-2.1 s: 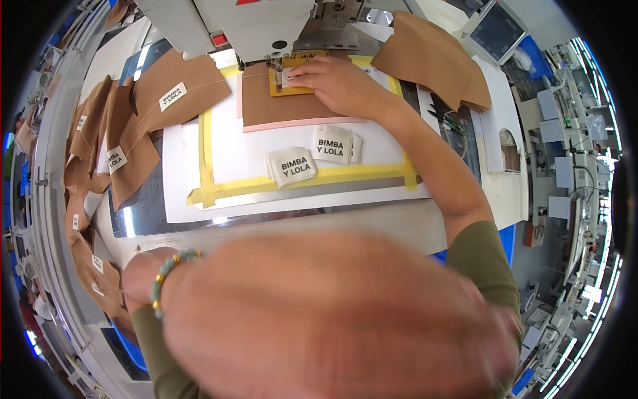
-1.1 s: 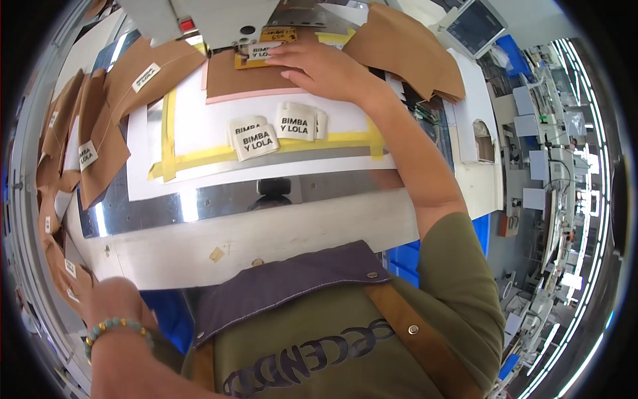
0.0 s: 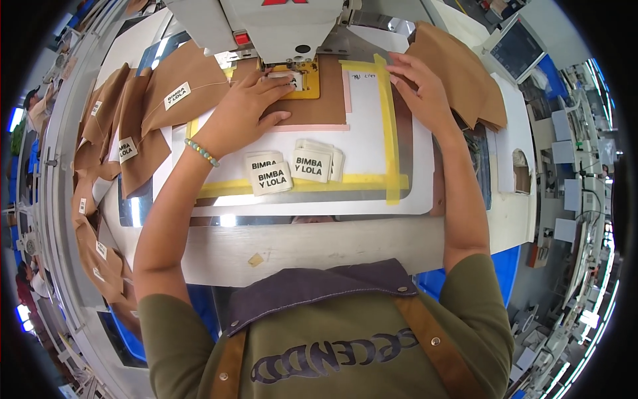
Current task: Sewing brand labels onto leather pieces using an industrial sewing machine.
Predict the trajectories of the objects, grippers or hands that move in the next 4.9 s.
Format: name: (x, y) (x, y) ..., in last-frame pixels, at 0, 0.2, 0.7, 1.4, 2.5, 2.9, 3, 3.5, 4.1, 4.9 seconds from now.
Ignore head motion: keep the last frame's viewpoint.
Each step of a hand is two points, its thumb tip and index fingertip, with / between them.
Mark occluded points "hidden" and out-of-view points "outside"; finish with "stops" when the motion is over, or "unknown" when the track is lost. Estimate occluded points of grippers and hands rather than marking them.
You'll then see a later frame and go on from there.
brown leather piece: (291, 98) (292, 97) (288, 87) (290, 87) (201, 90) (212, 93) stops
white BIMBA Y LOLA label: (286, 82) (288, 82) (284, 74) (286, 72) (193, 91) (202, 91) stops
brown leather piece: (454, 72) (454, 72) (454, 72) (454, 72) (454, 72) (454, 72) (454, 72) (449, 65) (456, 69) (467, 71)
brown leather piece with sewn label: (182, 92) (182, 92) (182, 92) (182, 92) (140, 92) (156, 80) stops
left hand: (281, 114)/(289, 87) (284, 113)/(290, 86) (286, 100)/(292, 79) (238, 112)/(241, 80) (154, 123)/(158, 109) (176, 116)/(194, 92) (200, 121)/(219, 102) (278, 126)/(294, 117) (370, 119)/(388, 107) (406, 102)/(440, 79)
right hand: (395, 79)/(389, 67) (396, 79)/(389, 68) (397, 83)/(389, 74) (343, 108)/(338, 91) (405, 94)/(403, 79) (422, 92)/(424, 84) (422, 92)/(423, 84) (440, 86)/(438, 83) (440, 88)/(438, 85) (457, 83)/(449, 71)

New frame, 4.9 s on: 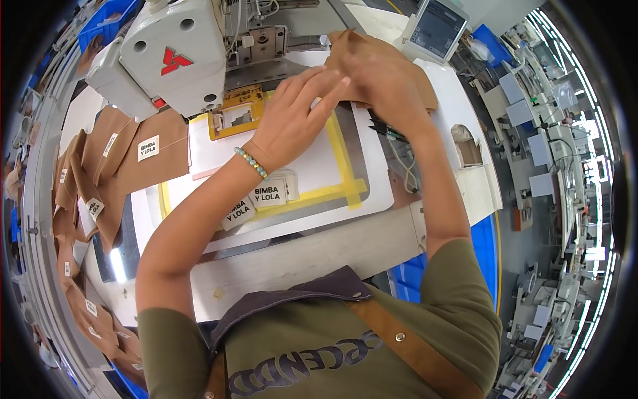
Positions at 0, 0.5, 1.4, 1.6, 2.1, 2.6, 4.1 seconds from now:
brown leather piece: (367, 68) (356, 76) (338, 102) (321, 103) (299, 112) (236, 139) (238, 141)
left hand: (323, 115)/(346, 84) (305, 112)/(313, 102) (270, 137)/(276, 129) (267, 142)/(275, 133) (235, 166)/(244, 151) (203, 188)/(204, 162) (207, 194)/(202, 164)
right hand: (369, 82)/(359, 72) (342, 111)/(338, 95) (368, 64)/(379, 57) (334, 131)/(334, 100) (322, 143)/(309, 125) (299, 171)/(291, 138) (300, 171)/(289, 141)

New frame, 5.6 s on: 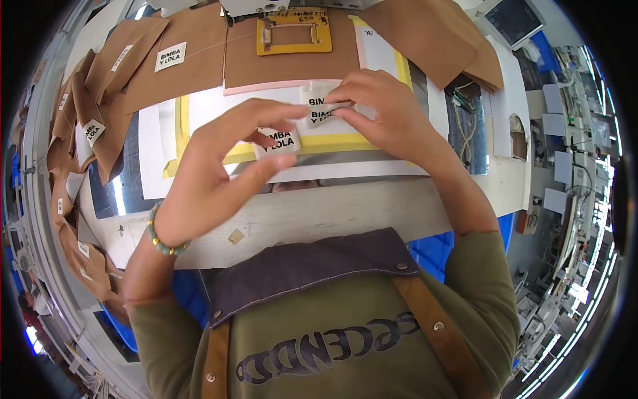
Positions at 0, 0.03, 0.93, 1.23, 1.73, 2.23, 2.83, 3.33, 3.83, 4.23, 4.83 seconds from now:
white BIMBA Y LOLA label: (324, 114) (322, 110) (289, 33) (291, 34) (287, 35) (289, 34) (283, 35) (288, 20) (288, 19) (273, 29) (264, 33)
left hand: (284, 174)/(304, 122) (282, 154)/(298, 108) (269, 73)/(273, 43) (270, 70)/(278, 42) (264, 64)/(270, 39) (252, 63)/(259, 37) outside outside (235, 80)/(240, 42) (251, 67)/(259, 40) (259, 68)/(272, 42)
right hand: (337, 117)/(331, 104) (336, 115)/(330, 103) (297, 28)/(298, 26) (317, 35)/(305, 28) (318, 44)/(306, 36) (316, 44)/(285, 43) (304, 46)/(279, 45) (297, 39)/(283, 29) (372, 12)/outside (388, 6)/outside (386, 8)/(379, 1)

